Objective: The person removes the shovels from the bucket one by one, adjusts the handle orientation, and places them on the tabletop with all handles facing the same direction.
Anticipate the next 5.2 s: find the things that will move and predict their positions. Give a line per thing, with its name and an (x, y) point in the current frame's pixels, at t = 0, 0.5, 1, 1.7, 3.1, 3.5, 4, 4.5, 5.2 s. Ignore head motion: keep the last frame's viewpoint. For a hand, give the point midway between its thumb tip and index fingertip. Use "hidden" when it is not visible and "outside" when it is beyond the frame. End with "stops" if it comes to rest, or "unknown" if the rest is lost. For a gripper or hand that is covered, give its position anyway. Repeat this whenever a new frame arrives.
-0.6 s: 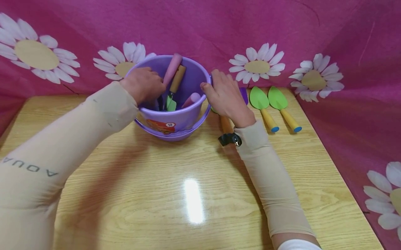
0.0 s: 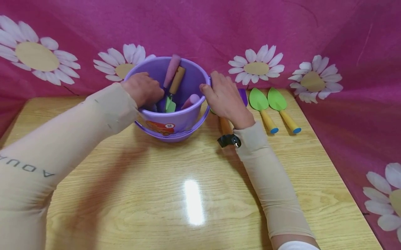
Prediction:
light blue toy shovel: (154, 107) (159, 105) (163, 101) (158, 91) (112, 64) (100, 73) (92, 84) (98, 100) (108, 112)
left hand: (156, 103) (158, 104) (157, 97) (150, 88) (102, 75) (92, 89) (85, 103) (96, 116) (113, 125)

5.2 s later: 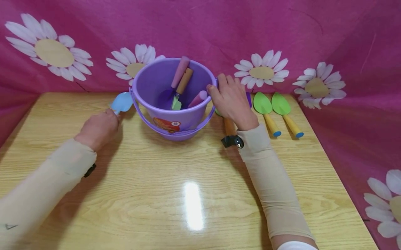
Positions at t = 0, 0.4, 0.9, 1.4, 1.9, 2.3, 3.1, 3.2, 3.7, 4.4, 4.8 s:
light blue toy shovel: (118, 109) (124, 110) (129, 111) (131, 111) (132, 111) (132, 111) (134, 118) stops
left hand: (121, 121) (127, 120) (132, 121) (135, 125) (137, 130) (139, 129) (119, 109) (115, 103) (117, 85) (158, 71) (170, 77)

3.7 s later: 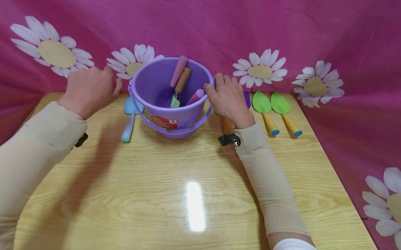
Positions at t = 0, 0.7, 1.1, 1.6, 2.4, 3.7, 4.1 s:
purple shovel with pink handle: (172, 85) (172, 85) (172, 85) (180, 70) (170, 73) (152, 85) (149, 84)
left hand: (117, 84) (157, 71) (168, 77) (179, 84) (179, 84) (162, 85) (158, 82)

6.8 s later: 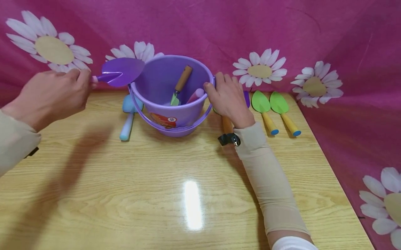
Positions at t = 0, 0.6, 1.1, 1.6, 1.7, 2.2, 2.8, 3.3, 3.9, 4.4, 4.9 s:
purple shovel with pink handle: (98, 79) (85, 89) (92, 104) (101, 108) (103, 109) (111, 110) (113, 110) (114, 111) (120, 115) stops
left hand: (93, 85) (77, 100) (89, 114) (99, 119) (100, 118) (107, 119) (112, 121) (115, 123) (100, 112) (104, 90) (119, 72)

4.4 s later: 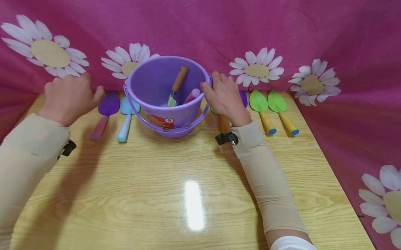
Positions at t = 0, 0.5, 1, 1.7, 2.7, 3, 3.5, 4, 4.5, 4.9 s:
pale green trowel with wooden handle: (172, 93) (172, 93) (172, 93) (172, 93) (171, 96) (166, 96) (161, 95) (157, 96) (157, 97) (156, 90)
left hand: (99, 92) (114, 74) (138, 70) (166, 76) (185, 88) (178, 87) (169, 88) (163, 92) (160, 94) (156, 86)

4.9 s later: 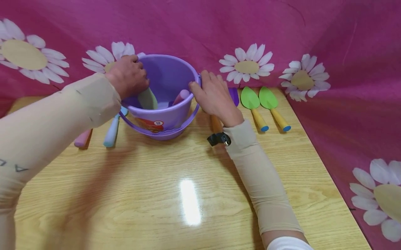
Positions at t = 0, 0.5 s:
pale green trowel with wooden handle: (143, 91) (138, 79)
left hand: (143, 86) (132, 75)

